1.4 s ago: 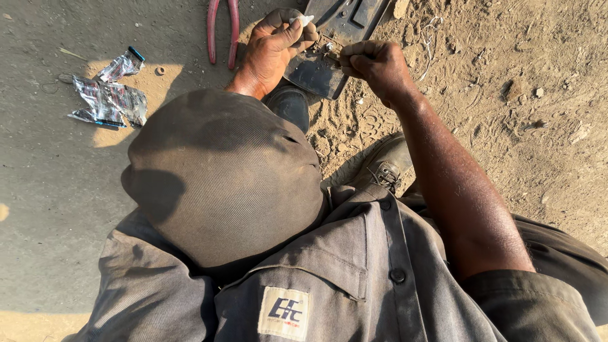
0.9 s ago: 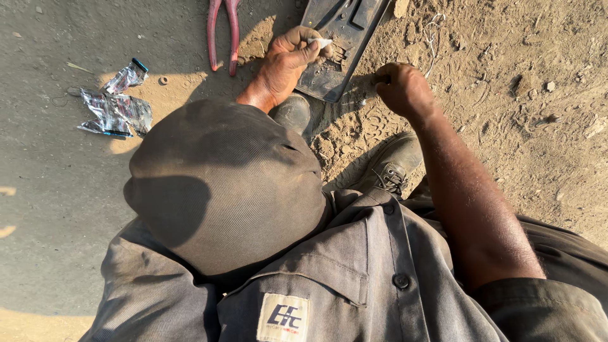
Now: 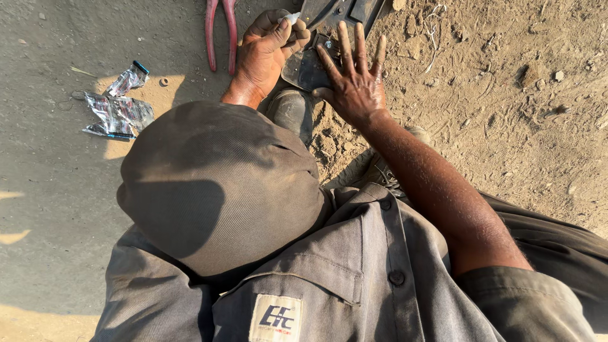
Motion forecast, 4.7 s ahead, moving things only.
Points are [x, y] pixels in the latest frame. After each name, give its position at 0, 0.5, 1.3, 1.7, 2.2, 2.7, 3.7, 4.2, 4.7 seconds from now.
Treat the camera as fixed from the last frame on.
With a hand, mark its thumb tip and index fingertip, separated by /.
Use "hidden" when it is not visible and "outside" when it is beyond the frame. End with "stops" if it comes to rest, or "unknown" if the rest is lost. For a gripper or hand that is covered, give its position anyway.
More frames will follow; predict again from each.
small white glue tube: [291, 19] [292, 16] [288, 13] [288, 14] [287, 13] [305, 17] [323, 22] [343, 25] [310, 9]
left hand: [286, 25]/[292, 22] [284, 20]/[295, 16] [281, 21]/[289, 13] [281, 18]/[291, 15] [282, 19]/[289, 17] [300, 21]/[307, 19] [315, 25]/[322, 24] [335, 29]/[341, 32] [300, 16]/[308, 14]
right hand: [315, 97]/[321, 48] [337, 123]/[325, 110] [353, 118]/[353, 121] [335, 46]/[334, 42] [332, 32]/[328, 30] [343, 35]/[338, 34] [371, 46]/[364, 42] [375, 47]/[368, 43] [364, 37]/[357, 33]

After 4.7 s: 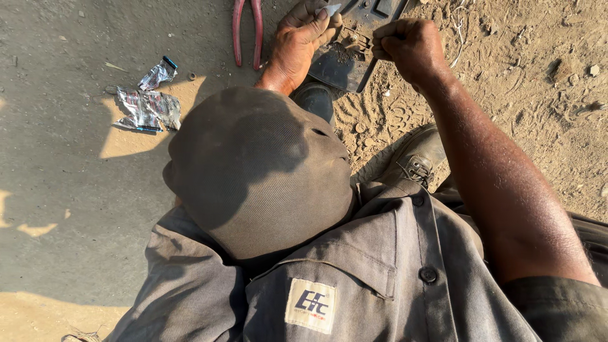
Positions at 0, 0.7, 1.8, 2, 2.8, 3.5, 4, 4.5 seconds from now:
small white glue tube: [330, 10] [336, 11] [355, 7] [348, 19] [344, 12] [341, 5] [347, 12] [361, 14]
left hand: [320, 18]/[328, 16] [328, 19]/[335, 17] [346, 12]/[352, 12] [352, 26]/[356, 28] [339, 10]/[346, 17] [336, 7]/[342, 9] [342, 14]/[346, 13] [359, 14]/[362, 15]
right hand: [383, 37]/[376, 34] [384, 25]/[374, 24] [363, 133]/[344, 120] [365, 137]/[347, 124] [374, 124]/[364, 115] [369, 26]/[368, 23] [374, 36]/[372, 33] [378, 47]/[377, 42]

